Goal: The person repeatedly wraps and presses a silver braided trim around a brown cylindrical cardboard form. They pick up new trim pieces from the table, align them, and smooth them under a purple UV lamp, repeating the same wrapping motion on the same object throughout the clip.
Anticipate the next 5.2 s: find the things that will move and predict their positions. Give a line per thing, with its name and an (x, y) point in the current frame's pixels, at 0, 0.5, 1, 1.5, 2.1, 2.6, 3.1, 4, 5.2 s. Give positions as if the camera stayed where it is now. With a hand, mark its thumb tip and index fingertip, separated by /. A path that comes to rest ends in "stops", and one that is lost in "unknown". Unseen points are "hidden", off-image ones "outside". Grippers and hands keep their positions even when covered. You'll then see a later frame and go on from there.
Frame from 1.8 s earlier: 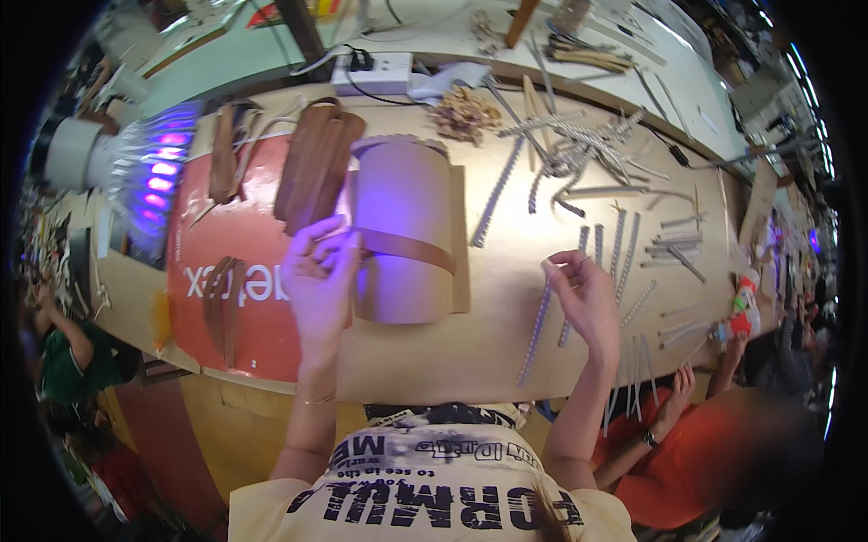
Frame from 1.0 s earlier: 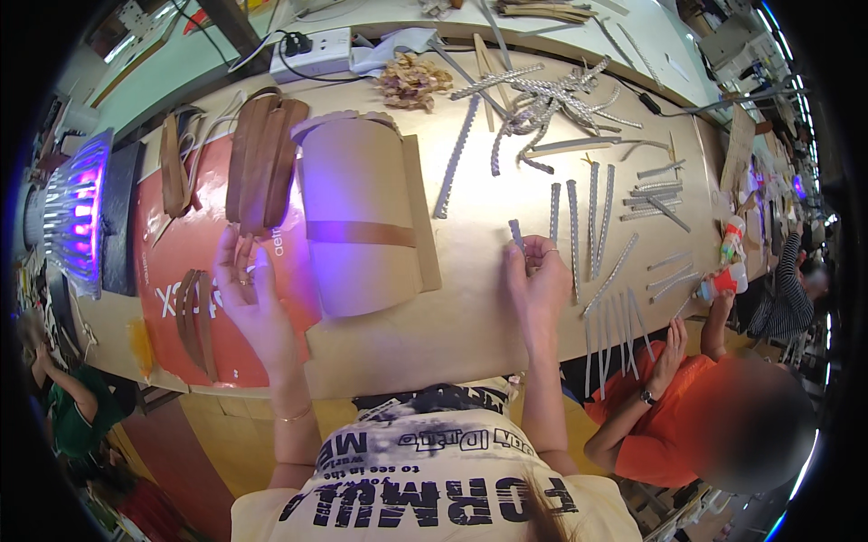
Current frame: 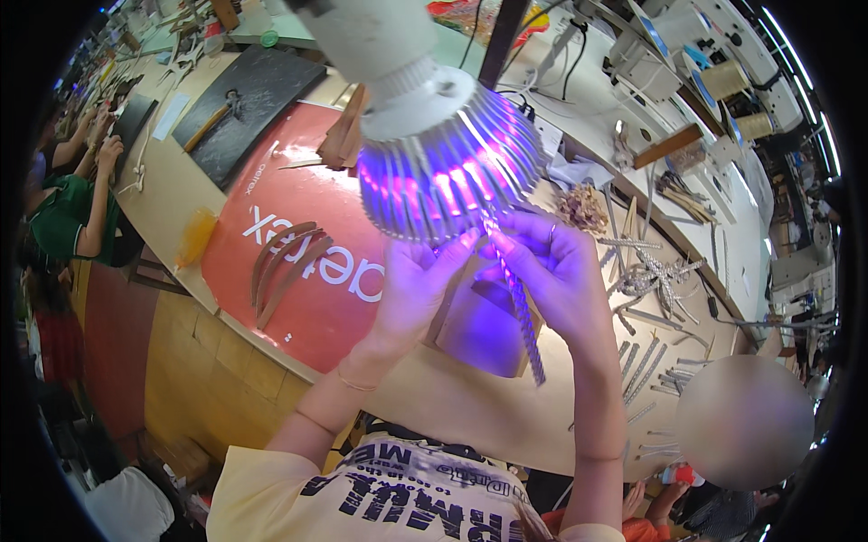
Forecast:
silver braided trim: (519, 301) (527, 227) (521, 296) (540, 299) (580, 310) (493, 285) (493, 277) (489, 279) (498, 284)
brown leather strip: (494, 291) (494, 291) (501, 296) (509, 300) (520, 297) (498, 279) hidden hidden hidden
left hand: (469, 238)/(467, 197) (448, 257)/(447, 227) (485, 290)/(491, 250) (486, 292)/(480, 277) (479, 281)/(475, 262) (476, 281)/(465, 249) (475, 280)/(459, 240) (469, 277)/(455, 235) (470, 274)/(465, 260)
right hand: (504, 234)/(498, 209) (610, 182)/(648, 170) (551, 303)/(560, 279) (555, 312)/(552, 309) (559, 325)/(568, 312) (507, 298)/(508, 301) (503, 285)/(505, 287) (499, 280)/(502, 287) (517, 287)/(536, 257)

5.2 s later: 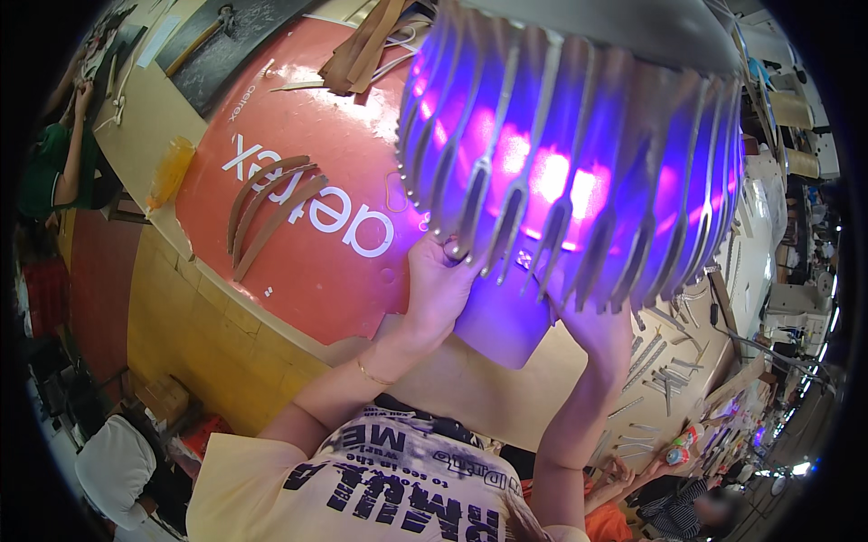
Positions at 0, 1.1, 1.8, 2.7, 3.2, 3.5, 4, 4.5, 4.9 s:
silver braided trim: (523, 259) (529, 262) (535, 263) (537, 267) (535, 268) (532, 267) (534, 265) (527, 277) (533, 282)
brown leather strip: hidden hidden (532, 271) (535, 274) (533, 273) (529, 273) (531, 272) (524, 285) (531, 289)
left hand: (492, 241)/(488, 223) (494, 292)/(523, 248) (495, 309)/(532, 277) (492, 307)/(530, 279) (490, 308)/(528, 277) (486, 307)/(526, 277) (483, 299)/(524, 266) (490, 336)/(533, 297) (510, 339)/(541, 294)
right hand: (546, 267)/(573, 237) (544, 264)/(570, 243) (558, 265)/(580, 246) (566, 283)/(596, 264) (563, 284)/(593, 272) (556, 283)/(585, 273) (554, 284)/(557, 300) (550, 290)/(550, 302) (560, 294)/(563, 308)

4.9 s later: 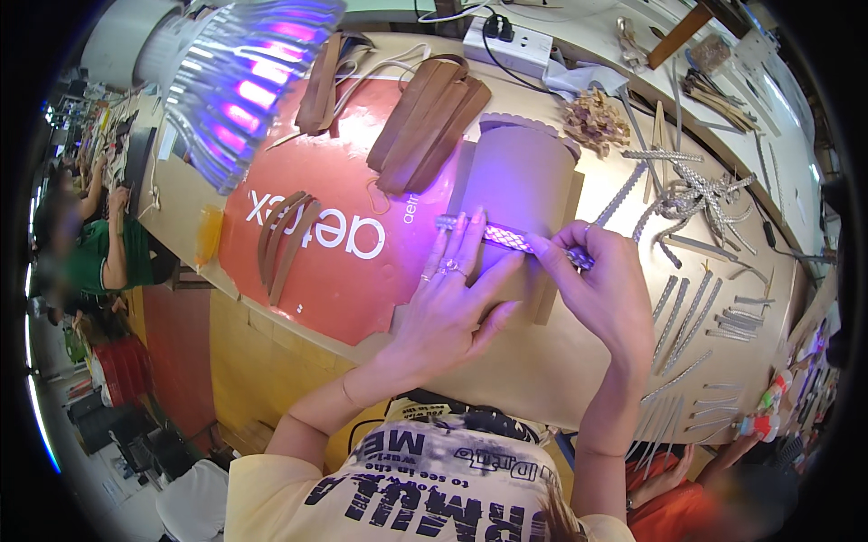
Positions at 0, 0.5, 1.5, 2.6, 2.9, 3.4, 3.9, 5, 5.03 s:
silver braided trim: (509, 238) (511, 234) (514, 244) (508, 239) (486, 251) (508, 259) stops
brown leather strip: (509, 245) (506, 242) (513, 250) (507, 247) (484, 260) (510, 251) (507, 263) (504, 259) (505, 254)
left hand: (506, 304)/(519, 248) (512, 308)/(521, 246) (509, 313)/(518, 254) (497, 305)/(505, 253) (471, 301)/(472, 255) (506, 335)/(507, 269) (514, 335)/(512, 268) (510, 348)/(507, 275) (510, 347)/(507, 273)
right hand: (537, 242)/(554, 258) (523, 225)/(552, 232) (551, 251)/(568, 266) (541, 251)/(557, 271) (517, 262)/(525, 285) (538, 269)/(545, 288) (540, 269)/(555, 281) (539, 284)/(542, 293) (539, 282)/(542, 291)

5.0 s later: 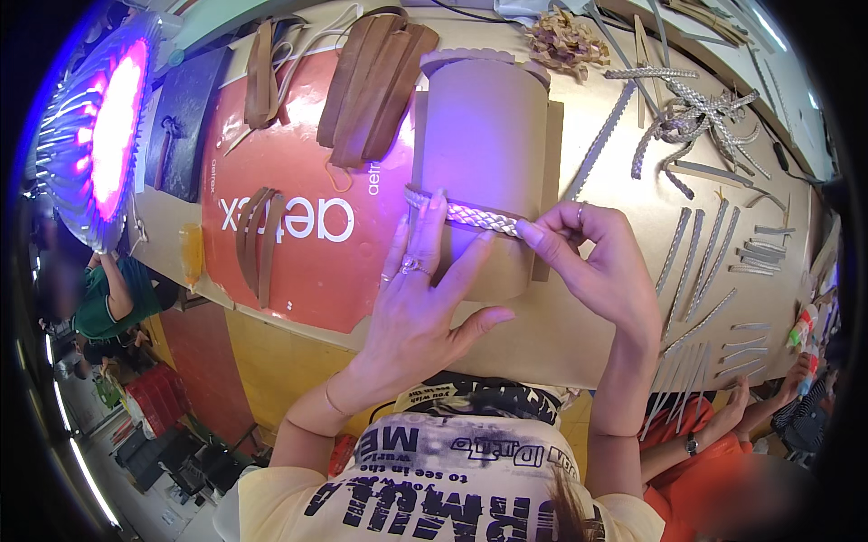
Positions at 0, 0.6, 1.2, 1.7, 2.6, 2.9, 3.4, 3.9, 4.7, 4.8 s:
silver braided trim: (481, 218) (476, 218) (482, 219) (482, 218) (480, 221) (478, 221) (480, 216) (474, 215) (466, 217) (463, 218)
brown leather strip: (481, 210) (480, 209) (487, 210) (486, 210) (484, 211) (482, 212) (485, 210) (477, 208) (460, 210) (457, 209)
left hand: (505, 316)/(486, 233) (517, 309)/(492, 221) (503, 309)/(505, 241) (511, 311)/(509, 236) (514, 313)/(510, 239) (513, 313)/(507, 240) (512, 310)/(504, 236) (504, 309)/(487, 230) (464, 295)/(439, 198) (447, 286)/(425, 193)
right hand: (527, 236)/(534, 246) (519, 229)/(523, 246) (522, 227)/(526, 243) (531, 231)/(542, 243) (523, 231)/(529, 241) (518, 227)/(528, 239) (526, 217)/(541, 241) (513, 220)/(535, 216) (465, 283)/(502, 210) (467, 279)/(503, 211)

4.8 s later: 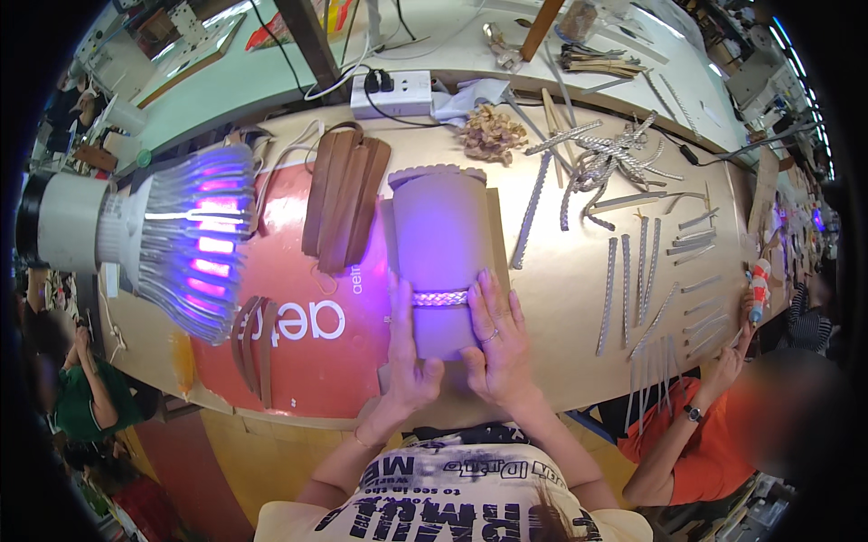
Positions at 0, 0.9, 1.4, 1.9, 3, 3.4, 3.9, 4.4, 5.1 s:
silver braided trim: (439, 298) (441, 337) hidden hidden hidden hidden hidden hidden hidden
brown leather strip: (439, 291) (438, 340) (294, 324) (263, 347) (263, 354) stops
silver braided trim: (608, 295) (608, 295) (608, 295) (608, 295) (605, 254) (612, 304) (579, 297) (479, 212) (452, 243)
left hand: (440, 353)/(405, 284) (419, 359)/(415, 335) (292, 361)/(282, 357) (325, 355)/(299, 346) (459, 315)/(460, 304) (463, 316)/(464, 306) (460, 329)/(461, 312) (401, 290)/(348, 246) (384, 214)/(384, 192)
right hand: (452, 344)/(469, 285) (476, 349)/(482, 331) (516, 337)/(526, 311) (570, 328)/(578, 315) (601, 270)/(603, 256) (616, 287)/(617, 265) (590, 270)/(589, 243) (538, 177)/(570, 159) (468, 256)/(470, 249)

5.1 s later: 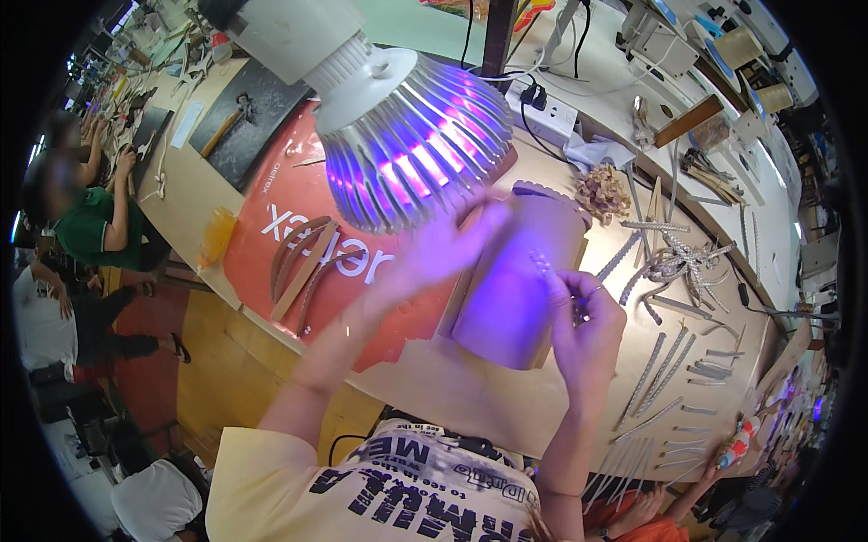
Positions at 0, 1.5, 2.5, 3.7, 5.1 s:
silver braided trim: (542, 266) (577, 290) (566, 366) (595, 388) (595, 388)
left hand: (496, 210)/(503, 192) (499, 153)/(499, 151) (451, 160)/(450, 154) (447, 158)/(449, 149) (410, 220)/(413, 209)
right hand: (550, 283)/(553, 278) (582, 296)/(575, 294) (574, 343)/(577, 337) (639, 465)/(639, 470) (440, 305)/(492, 222)

